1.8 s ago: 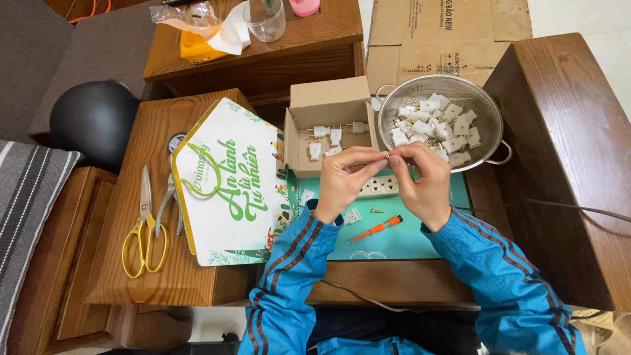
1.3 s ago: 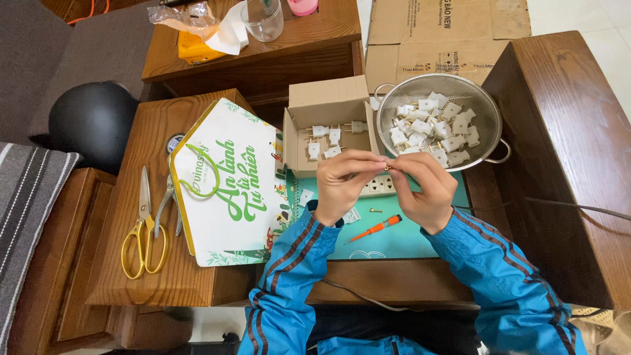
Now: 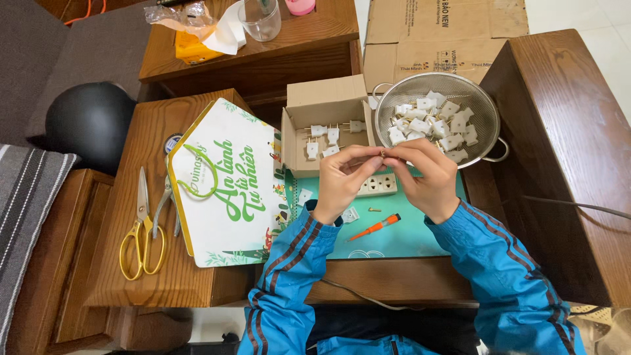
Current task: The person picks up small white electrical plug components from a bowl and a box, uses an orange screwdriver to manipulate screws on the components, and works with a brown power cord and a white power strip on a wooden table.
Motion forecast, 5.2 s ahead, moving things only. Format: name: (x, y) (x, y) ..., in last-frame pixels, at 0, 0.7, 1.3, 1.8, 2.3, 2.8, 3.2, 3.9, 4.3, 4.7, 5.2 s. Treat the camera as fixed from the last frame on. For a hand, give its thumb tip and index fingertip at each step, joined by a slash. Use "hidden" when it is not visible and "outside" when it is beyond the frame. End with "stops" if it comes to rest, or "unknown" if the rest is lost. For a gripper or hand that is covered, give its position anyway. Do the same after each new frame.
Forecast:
small brass plug pin: (382, 155) (362, 141) (364, 142) (359, 142) (358, 139) (369, 148) (373, 156) (379, 162) (382, 177) (375, 173) (353, 153)
brown power cord: (550, 201) (550, 201) (547, 199) (537, 212) (511, 193) (507, 186) (511, 169) (508, 176) (510, 187) (506, 196) (484, 169)
left hand: (384, 161)/(384, 149) (362, 146)/(360, 133) (362, 148)/(361, 137) (356, 144)/(360, 134) (354, 143)/(360, 132) (369, 151)/(368, 139) (377, 160)/(375, 150) (384, 169)/(382, 158) (383, 183)/(385, 173) (375, 179)/(377, 170) (352, 157)/(355, 153)
right hand: (387, 154)/(386, 152) (407, 191)/(410, 196) (412, 184)/(411, 191) (401, 193)/(401, 181) (410, 142)/(409, 136) (406, 142)/(406, 138) (411, 152)/(405, 151) (419, 138)/(406, 135) (405, 163)/(393, 169) (390, 165)/(385, 165) (400, 150)/(382, 144)

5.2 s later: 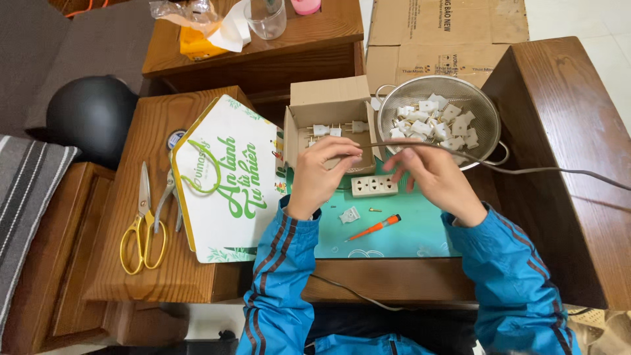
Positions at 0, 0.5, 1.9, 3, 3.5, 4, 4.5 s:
small brass plug pin: (359, 154) (346, 145) (369, 147) (369, 152) stops
brown power cord: (498, 169) (483, 142) (505, 139) (503, 148) (501, 154) (502, 158) (500, 160)
left hand: (358, 158)/(361, 154) (349, 149)/(348, 141) (372, 152)/(370, 141) (373, 155)/(367, 148) stops
right hand: (405, 151)/(387, 146) (364, 116)/(355, 115) (407, 121)/(399, 126) (405, 135)/(400, 139) (401, 139)/(398, 144) stops

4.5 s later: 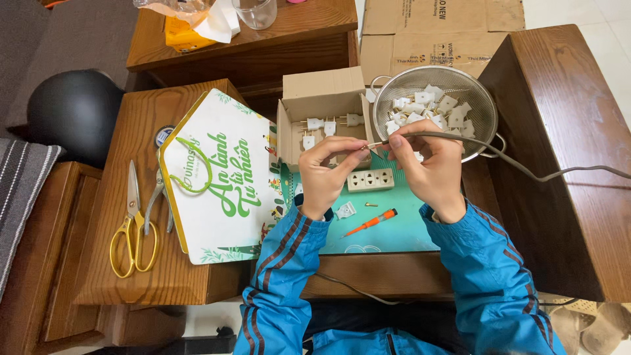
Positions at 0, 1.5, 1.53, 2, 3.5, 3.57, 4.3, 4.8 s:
brown power cord: (501, 155) (498, 171) (498, 171) (497, 168) (502, 160) (502, 160) (500, 169) (500, 165)
right hand: (396, 135)/(393, 137) (376, 148)/(376, 145) (376, 148)/(376, 145) (376, 150)/(377, 148) (380, 151)/(377, 147) (381, 149)/(378, 143) (378, 150)/(379, 146) (377, 144)/(378, 141)

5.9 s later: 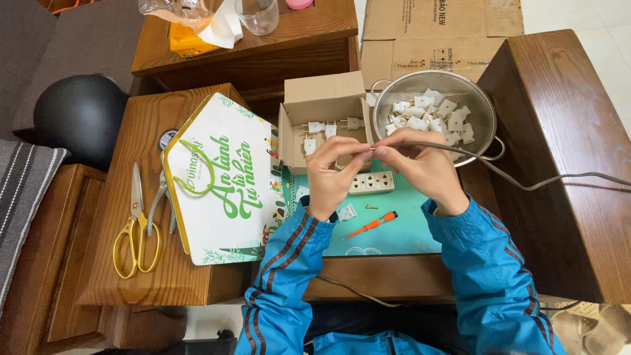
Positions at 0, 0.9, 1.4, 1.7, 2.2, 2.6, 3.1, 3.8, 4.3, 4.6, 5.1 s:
small brass plug pin: (371, 149) (372, 150) (353, 145) (357, 144) stops
brown power cord: (499, 172) (499, 164) (491, 168) (491, 152) (493, 152) (492, 154) (487, 172) (485, 171) (521, 183) (509, 185) (506, 187)
orange screwdriver: (373, 224) (373, 224) (373, 224) (373, 224) (373, 224) (373, 224) (373, 224) (361, 226) (420, 154) (408, 161) (404, 159)
left hand: (371, 151)/(369, 146) (372, 153)/(370, 147) (357, 146)/(353, 141) (359, 146)/(354, 140) (362, 147)/(358, 140) (359, 145)/(354, 137) (358, 146)/(353, 135) (358, 144)/(353, 133) (357, 144)/(354, 134) stops
right hand: (375, 149)/(374, 147) (373, 153)/(370, 152) (385, 144)/(378, 143) (394, 128)/(389, 133) (394, 125)/(389, 131) (393, 122)/(383, 130) (375, 230)/(365, 211) (375, 226)/(372, 221) (421, 160)/(429, 149) (407, 164)/(409, 155) (408, 158)/(409, 151)

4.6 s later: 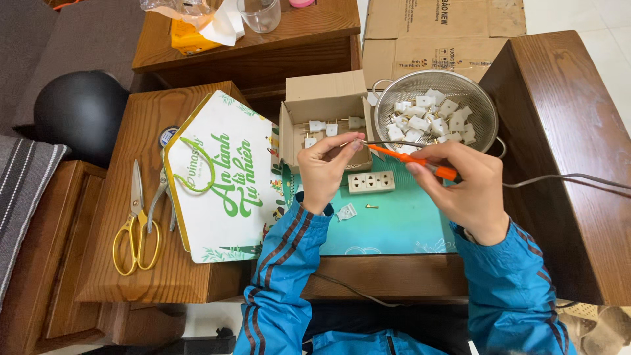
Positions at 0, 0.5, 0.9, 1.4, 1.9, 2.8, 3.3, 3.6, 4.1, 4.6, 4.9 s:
small brass plug pin: (359, 142) (360, 144) (362, 144) (366, 145) (372, 149) (372, 149) (377, 151) (374, 148) (377, 147) (374, 149) (363, 153)
brown power cord: (511, 185) (507, 187) (508, 191) (510, 193) (508, 197) (508, 199) (509, 203) (509, 200) (509, 199) (507, 198) (505, 197)
orange screwdriver: (410, 159) (406, 158) (410, 159) (416, 156) (420, 159) (419, 159) (425, 160) (426, 157) (432, 159) (444, 167) (448, 162)
left hand: (361, 144)/(357, 133) (362, 146)/(358, 136) (365, 147)/(362, 138) (367, 149)/(366, 140) (372, 152)/(371, 142) (374, 154)/(373, 144) (378, 156)/(377, 146) (377, 153)/(376, 145) (378, 152)/(377, 142) (378, 153)/(375, 142) (380, 157)/(372, 145)
right hand: (408, 163)/(411, 154) (409, 157)/(410, 151) (412, 155)/(415, 152) (416, 155)/(426, 151) (414, 157)/(427, 154) (409, 156)/(423, 145) (409, 158)/(428, 155) (406, 153)/(428, 156) (420, 150)/(439, 145) (395, 157)/(396, 139) (405, 155)/(393, 151)

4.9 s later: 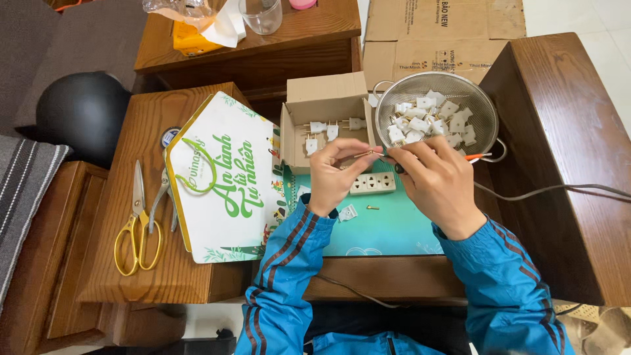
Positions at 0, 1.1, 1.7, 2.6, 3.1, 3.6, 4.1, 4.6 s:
small brass plug pin: (364, 154) (369, 160) (369, 161) (366, 158) (359, 150) (354, 147) (342, 141) (352, 147)
brown power cord: (505, 198) (507, 196) (507, 191) (504, 190) (500, 192) (499, 190) (514, 182) (504, 185)
orange screwdriver: (449, 162) (444, 157) (440, 157) (424, 167) (415, 171) (414, 165) (433, 158) (415, 162)
left hand: (381, 158)/(373, 146) (377, 166)/(374, 158) (377, 163)/(375, 160) (377, 160)/(377, 152) (370, 152)/(375, 147) (363, 151)/(366, 147) (351, 144)/(355, 138) (358, 150)/(362, 143)
right hand: (406, 156)/(393, 152) (407, 164)/(386, 159) (393, 159)/(385, 161) (388, 159)/(383, 162) (383, 160)/(386, 161) (391, 165)/(386, 153) (443, 163)/(435, 151) (417, 159)/(428, 156)

